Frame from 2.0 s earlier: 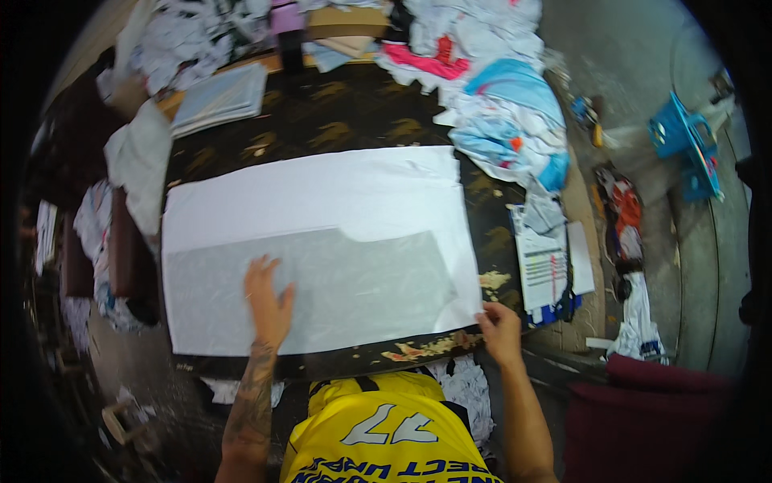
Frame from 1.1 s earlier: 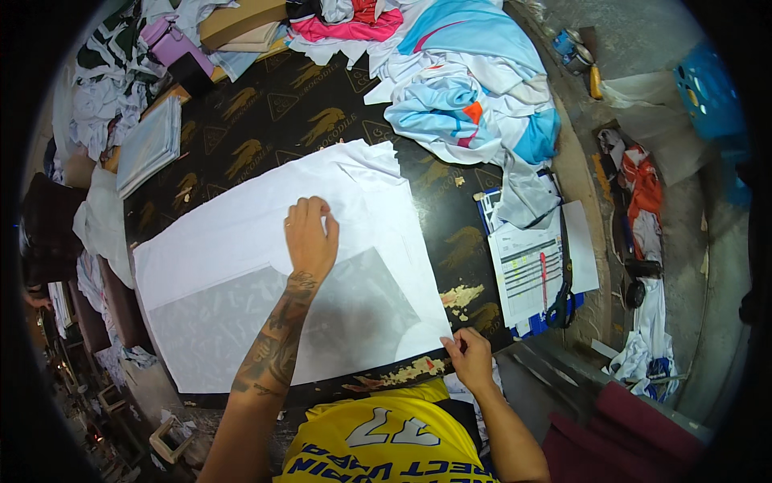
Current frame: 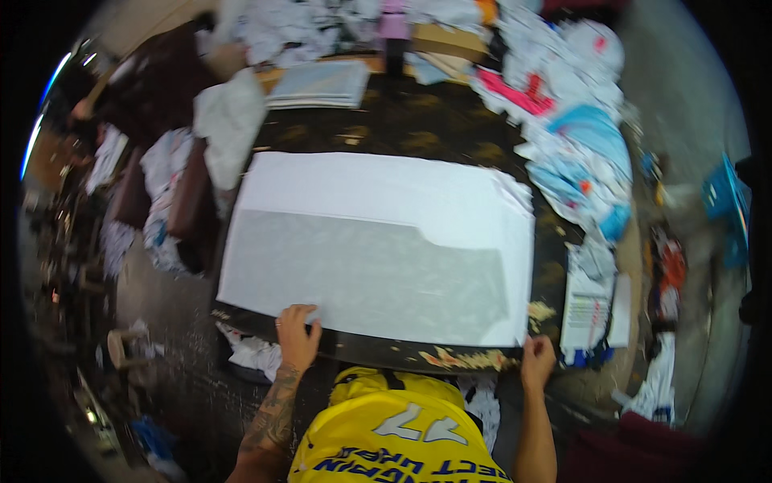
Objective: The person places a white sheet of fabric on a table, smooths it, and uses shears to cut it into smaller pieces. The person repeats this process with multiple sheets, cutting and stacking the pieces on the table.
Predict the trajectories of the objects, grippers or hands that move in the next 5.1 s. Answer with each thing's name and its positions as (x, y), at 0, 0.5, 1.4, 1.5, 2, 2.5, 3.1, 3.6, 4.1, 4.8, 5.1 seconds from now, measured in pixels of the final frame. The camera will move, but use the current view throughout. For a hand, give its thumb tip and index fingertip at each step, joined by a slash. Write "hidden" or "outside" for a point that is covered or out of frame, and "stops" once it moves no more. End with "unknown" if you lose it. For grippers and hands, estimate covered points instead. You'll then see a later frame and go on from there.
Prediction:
white fabric sheet with grey printed panel: (376, 248) (358, 244) (362, 246) (363, 248) (353, 237) (371, 249) (398, 247) (398, 247) (405, 247) (408, 250) (410, 256)
large shears with green handles: (606, 332) hidden hidden hidden hidden hidden (599, 337) (598, 346) (470, 417) (466, 373) (465, 357)
left hand: (313, 324)/(308, 312) (234, 303)/(232, 306) (234, 301)/(225, 297) (235, 304)/(226, 301) (242, 273)/(226, 255) (277, 224)/(262, 199) (455, 343)/(455, 336) (461, 348)/(464, 339) (469, 340)/(470, 335) (449, 337)/(459, 335) (448, 337)/(459, 334)
right hand: (524, 338)/(527, 346) (453, 332)/(451, 346) (471, 337)/(470, 350) (468, 338)/(468, 351) (465, 295)/(466, 272) (513, 273)/(522, 252) (589, 343)/(602, 336) (589, 356)/(598, 352) (446, 431)/(453, 428) (430, 392)/(434, 411) (425, 376)/(426, 398)

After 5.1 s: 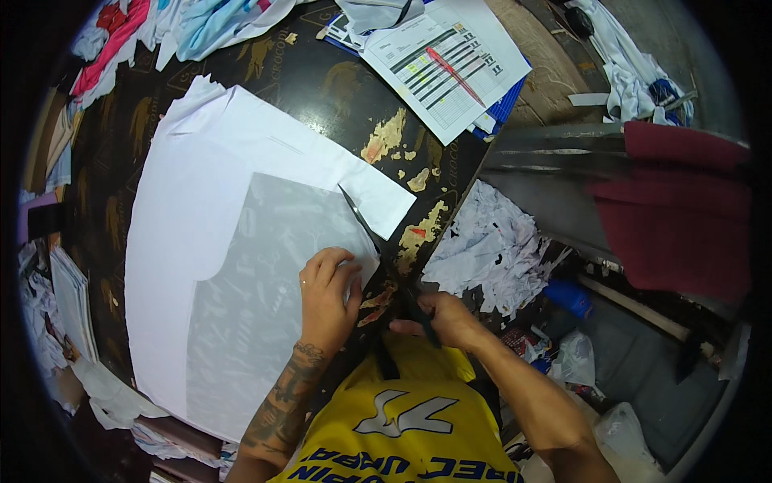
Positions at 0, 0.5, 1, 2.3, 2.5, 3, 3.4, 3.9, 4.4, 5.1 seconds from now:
white fabric sheet with grey printed panel: (247, 254) (238, 265) (237, 268) (240, 280) (238, 282) (222, 302) (224, 302) (228, 299) (235, 316) (233, 331)
large shears with green handles: (392, 268) (420, 212) (394, 199) (292, 121) (284, 145) (280, 207) (270, 247) (266, 230) (211, 240) (193, 294)
left hand: (354, 282)/(356, 269) (355, 262)/(353, 236) (358, 260)/(353, 235) (347, 206)/(318, 195) (344, 204)/(314, 193) (327, 261)/(310, 257) (334, 300)/(325, 296) (265, 306)/(239, 300) (263, 299)/(235, 292) (271, 291)/(233, 288)
right hand: (390, 327)/(419, 324) (452, 263)/(466, 245) (416, 249)/(445, 233) (337, 101)/(323, 63) (335, 125)/(324, 78) (332, 220)/(336, 162) (314, 284)/(333, 225) (301, 256)/(329, 200) (234, 246)/(232, 192) (213, 304)/(206, 255)

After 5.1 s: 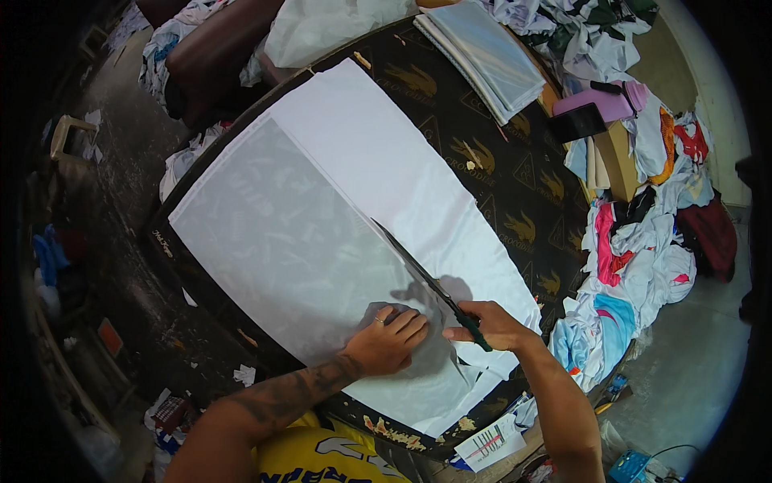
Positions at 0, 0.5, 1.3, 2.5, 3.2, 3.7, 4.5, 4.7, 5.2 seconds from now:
white fabric sheet with grey printed panel: (338, 242) (331, 234) (327, 235) (394, 348) (412, 357) (412, 356) (411, 364) (410, 359) (420, 365)
large shears with green handles: (434, 285) (401, 253) (336, 166) (359, 436) (352, 419) (336, 427) (351, 427) (370, 425) (357, 454)
left hand: (407, 355)/(423, 328) (411, 356)/(424, 332) (415, 365)/(430, 337) (455, 372)/(467, 367) (391, 401)/(395, 397) (393, 401)/(396, 396) (418, 374)/(435, 370) (413, 376)/(434, 369) (399, 404)/(418, 400)
right hand: (442, 338)/(466, 333) (411, 310)/(443, 306) (337, 218)/(387, 214) (333, 444)/(323, 451) (316, 436)/(321, 434) (301, 443)/(305, 447) (322, 445)/(326, 446) (338, 443)/(341, 441) (334, 455)/(327, 454)

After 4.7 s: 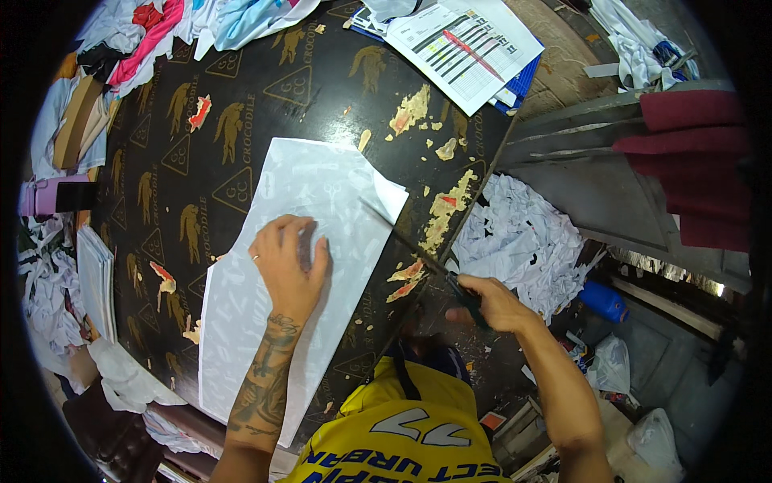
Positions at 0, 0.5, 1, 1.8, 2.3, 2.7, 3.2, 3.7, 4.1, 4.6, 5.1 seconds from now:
white fabric sheet with grey printed panel: (289, 275) (285, 271) (285, 273) (286, 273) (289, 271) (290, 269) (296, 265) (290, 262) (279, 270) (285, 297) (291, 346)
large shears with green handles: (432, 266) (486, 271) (407, 145) (453, 300) (427, 258) (427, 263) (409, 264) (386, 257) (398, 205) (432, 107) (422, 118)
left hand: (325, 246)/(308, 221) (369, 256)/(355, 234) (381, 243)/(374, 235) (374, 251)/(369, 250) (350, 260)/(339, 243) (350, 268)/(335, 242) (350, 267)/(334, 243) (350, 273)/(337, 246) (350, 266)/(341, 246) (507, 217)/(499, 204) (406, 271)/(406, 272)
right hand: (447, 322)/(459, 302) (474, 321)/(486, 313) (412, 193)/(443, 192) (463, 354)/(477, 338) (441, 314)/(463, 297) (438, 322)/(452, 302) (404, 331)/(427, 326) (363, 314)/(403, 322) (400, 258)/(437, 268) (473, 145)/(480, 127) (309, 158)/(302, 153)

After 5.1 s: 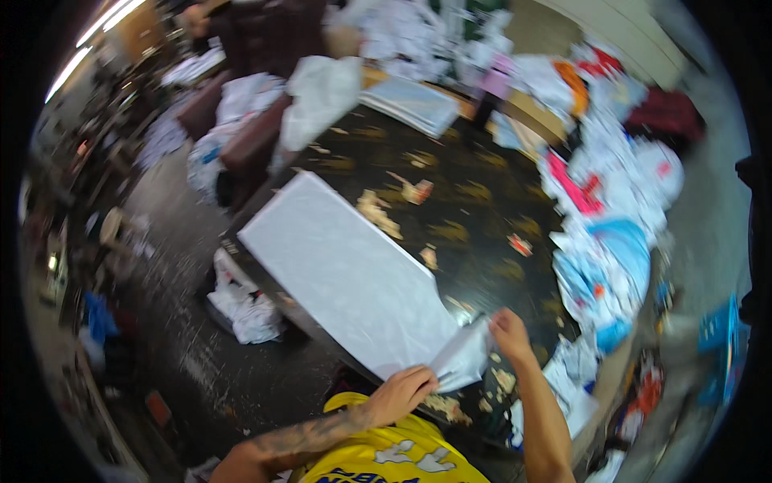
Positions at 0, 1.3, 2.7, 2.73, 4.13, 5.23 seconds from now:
white fabric sheet with grey printed panel: (356, 287) (364, 261) (364, 261) (364, 261) (414, 69) (412, 100)
small light grey fabric piece: (573, 362) (571, 357) (362, 223) (362, 232) hidden hidden
left hand: (427, 383)/(423, 383) (437, 334)/(450, 312) (311, 261)/(312, 255) (313, 270)/(314, 263) (386, 57)/(381, 50) (269, 287)/(250, 265)
right hand: (487, 322)/(489, 318) (577, 369)/(585, 368) (425, 266)/(417, 251) (419, 275)/(411, 259) (451, 76)/(462, 78) (424, 298)/(449, 280)

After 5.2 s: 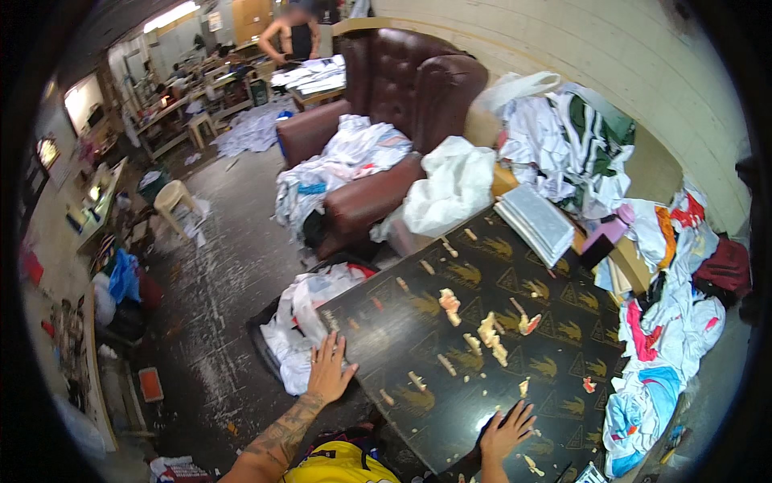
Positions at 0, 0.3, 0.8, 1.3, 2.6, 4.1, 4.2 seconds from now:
left hand: (355, 368)/(341, 339) (295, 437)/(287, 439) (243, 416)/(245, 421) (193, 359)/(195, 363) (288, 121)/(289, 113) (316, 104)/(321, 99) (316, 104)/(321, 99)
right hand: (499, 414)/(524, 403) (494, 407)/(517, 393) (354, 371)/(387, 355) (357, 362)/(398, 360) (267, 206)/(275, 209) (317, 112)/(317, 119) (320, 115)/(322, 118)

